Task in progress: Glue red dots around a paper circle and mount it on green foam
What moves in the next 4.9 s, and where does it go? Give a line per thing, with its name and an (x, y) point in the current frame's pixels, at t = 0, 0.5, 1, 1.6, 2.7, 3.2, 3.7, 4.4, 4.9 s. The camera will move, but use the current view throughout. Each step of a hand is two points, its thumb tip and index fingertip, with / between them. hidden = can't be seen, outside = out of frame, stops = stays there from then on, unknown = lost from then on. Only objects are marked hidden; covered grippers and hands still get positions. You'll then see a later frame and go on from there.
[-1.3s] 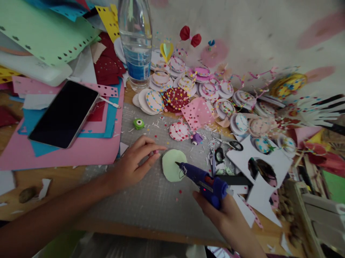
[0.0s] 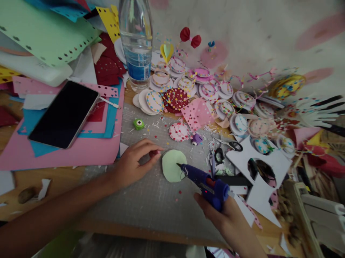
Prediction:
blue hot glue gun: (208, 186) (207, 187) (206, 184) (207, 183) (206, 183) (212, 184) (217, 190) (265, 194) (262, 195)
left hand: (158, 155)/(164, 150) (158, 154)/(166, 147) (159, 155)/(160, 153) (158, 154)/(161, 152) (159, 154)/(161, 153) (159, 154)/(162, 152) (158, 153)/(160, 150) (159, 158)/(162, 155) (172, 172)/(176, 171)
right hand: (196, 194)/(202, 207) (196, 194)/(202, 206) (196, 194)/(204, 207) (196, 193)/(205, 205) (195, 194)/(206, 206) (200, 193)/(206, 201) (204, 197)/(201, 199) (253, 201)/(263, 191) (234, 205)/(232, 198)

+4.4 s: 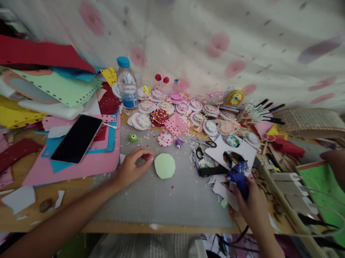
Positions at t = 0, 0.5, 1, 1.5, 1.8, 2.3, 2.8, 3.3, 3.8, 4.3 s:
left hand: (151, 158)/(153, 156) (159, 163)/(163, 164) (168, 159)/(171, 151) (164, 172)/(163, 150) (164, 178)/(164, 154) stops
right hand: (233, 185)/(240, 176) (202, 176)/(198, 170) (169, 163)/(167, 160) (174, 161)/(173, 159) (170, 165)/(168, 164) (168, 164)/(166, 164) (167, 164)/(165, 164) (166, 164)/(165, 164) (169, 164)/(168, 161) (181, 152)/(175, 158)

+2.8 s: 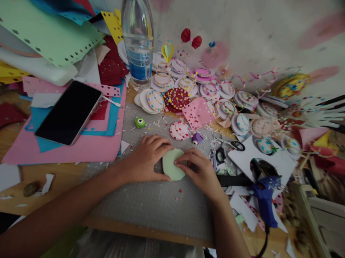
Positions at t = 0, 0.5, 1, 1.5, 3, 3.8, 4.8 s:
left hand: (172, 182)/(176, 150) (172, 182)/(176, 150) (171, 182)/(174, 149) (169, 181)/(174, 149) (164, 158)/(166, 159) (174, 151)/(172, 150) (186, 139)/(183, 120)
right hand: (179, 164)/(176, 163) (177, 164)/(175, 163) (181, 165)/(180, 161) (204, 156)/(192, 161) (229, 149)/(209, 156) (224, 148)/(206, 156) (226, 149)/(209, 156)

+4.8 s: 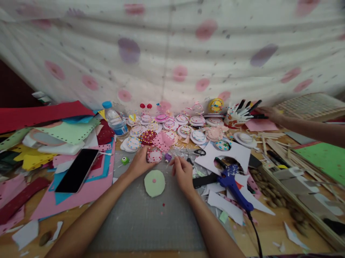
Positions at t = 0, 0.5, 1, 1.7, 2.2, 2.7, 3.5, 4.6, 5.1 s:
blue hot glue gun: (232, 185) (232, 185) (232, 185) (234, 182) (210, 190) (181, 185) (178, 184) (179, 184) (186, 185)
white paper circle with red dots: (154, 156) (151, 164) (142, 174) (134, 192) (145, 170) (144, 167) (146, 168) stops
left hand: (158, 161)/(153, 149) (145, 158)/(152, 158) (133, 179)/(143, 168) (130, 207)/(132, 184) (143, 180)/(147, 164) (141, 175)/(146, 163) (142, 177)/(147, 164) stops
right hand: (175, 157)/(171, 166) (159, 175)/(155, 162) (179, 186)/(173, 175) (231, 191)/(239, 180) (195, 198)/(201, 195) (173, 192)/(182, 200) (170, 192)/(176, 193) (169, 190)/(178, 194) (173, 192)/(178, 192)

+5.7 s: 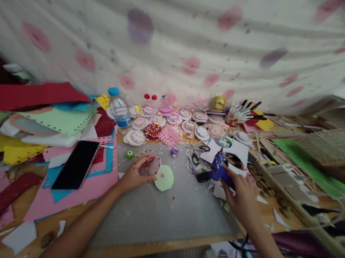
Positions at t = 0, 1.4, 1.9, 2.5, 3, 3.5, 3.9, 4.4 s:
blue hot glue gun: (221, 171) (228, 172) stops
white paper circle with red dots: (154, 167) (161, 174) (163, 175) (165, 177) stops
black smartphone: (76, 165) (76, 165) (76, 165) (76, 165) (80, 166) (74, 170) (80, 174) (82, 174)
left hand: (156, 177)/(155, 157) (164, 188)/(166, 165) (167, 194)/(167, 164) (90, 161)/(67, 158) (97, 158)/(76, 155) (69, 158)/(69, 166) (67, 163)/(72, 173) (68, 163)/(74, 173)
right hand: (222, 180)/(224, 168) (178, 205)/(169, 189) (178, 205)/(169, 191) (177, 203)/(170, 189) (177, 204)/(169, 190) (174, 217)/(165, 218) (82, 182)/(94, 166) (74, 192)/(98, 163)

